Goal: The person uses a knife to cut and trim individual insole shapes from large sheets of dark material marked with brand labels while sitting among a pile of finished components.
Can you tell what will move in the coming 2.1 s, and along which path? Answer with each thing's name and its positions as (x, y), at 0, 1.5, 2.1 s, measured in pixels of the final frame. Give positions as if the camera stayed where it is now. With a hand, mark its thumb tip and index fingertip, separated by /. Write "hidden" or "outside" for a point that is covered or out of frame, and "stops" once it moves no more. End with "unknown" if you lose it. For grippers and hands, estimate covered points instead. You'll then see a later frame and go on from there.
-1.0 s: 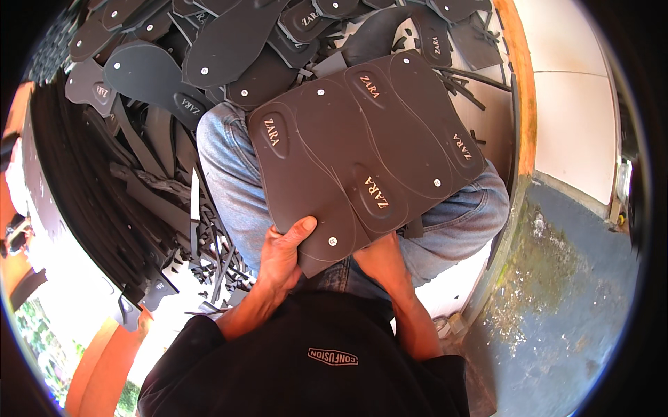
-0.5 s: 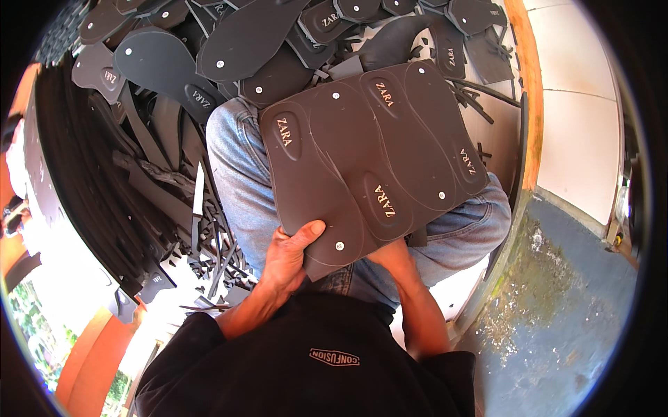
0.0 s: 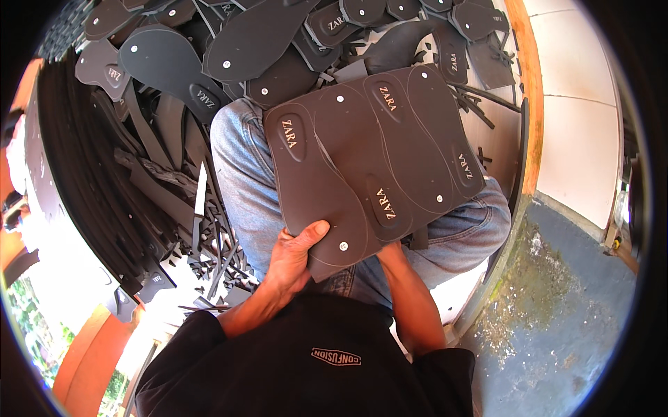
dark sheet of ZARA insole outlines: (376, 165) (418, 137) (418, 137)
dark ZARA insole piece: hidden (334, 224) (313, 173)
knife with gray blade: hidden (317, 78) (440, 215)
left hand: (325, 224)/(328, 213) (324, 273)/(332, 252) (209, 150)/(240, 132)
right hand: (338, 202)/(344, 180) (304, 115)/(302, 112) (394, 240)/(395, 238)

